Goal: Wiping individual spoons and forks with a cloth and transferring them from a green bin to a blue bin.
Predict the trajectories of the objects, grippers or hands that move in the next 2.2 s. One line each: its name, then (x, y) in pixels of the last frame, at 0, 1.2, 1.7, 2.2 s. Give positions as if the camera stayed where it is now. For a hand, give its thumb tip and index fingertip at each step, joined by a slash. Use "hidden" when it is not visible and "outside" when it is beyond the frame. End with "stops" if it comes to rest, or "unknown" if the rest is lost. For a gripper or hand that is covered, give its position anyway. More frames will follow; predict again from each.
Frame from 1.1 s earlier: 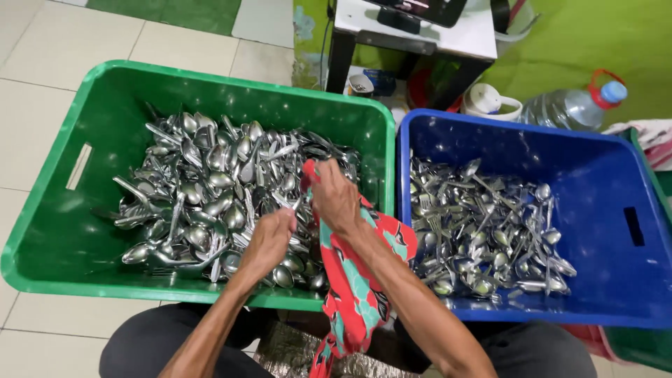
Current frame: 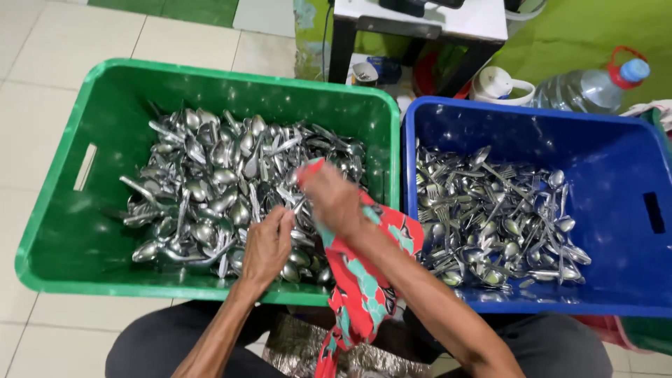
metal spoon: hidden hidden (187, 154) (252, 162)
left hand: (287, 217)/(291, 231) (279, 192)/(302, 192) (194, 166)/(221, 183) (258, 169)/(268, 188)
right hand: (299, 191)/(293, 179) (282, 219)/(295, 232) (313, 200)/(309, 212) (288, 217)/(273, 204)

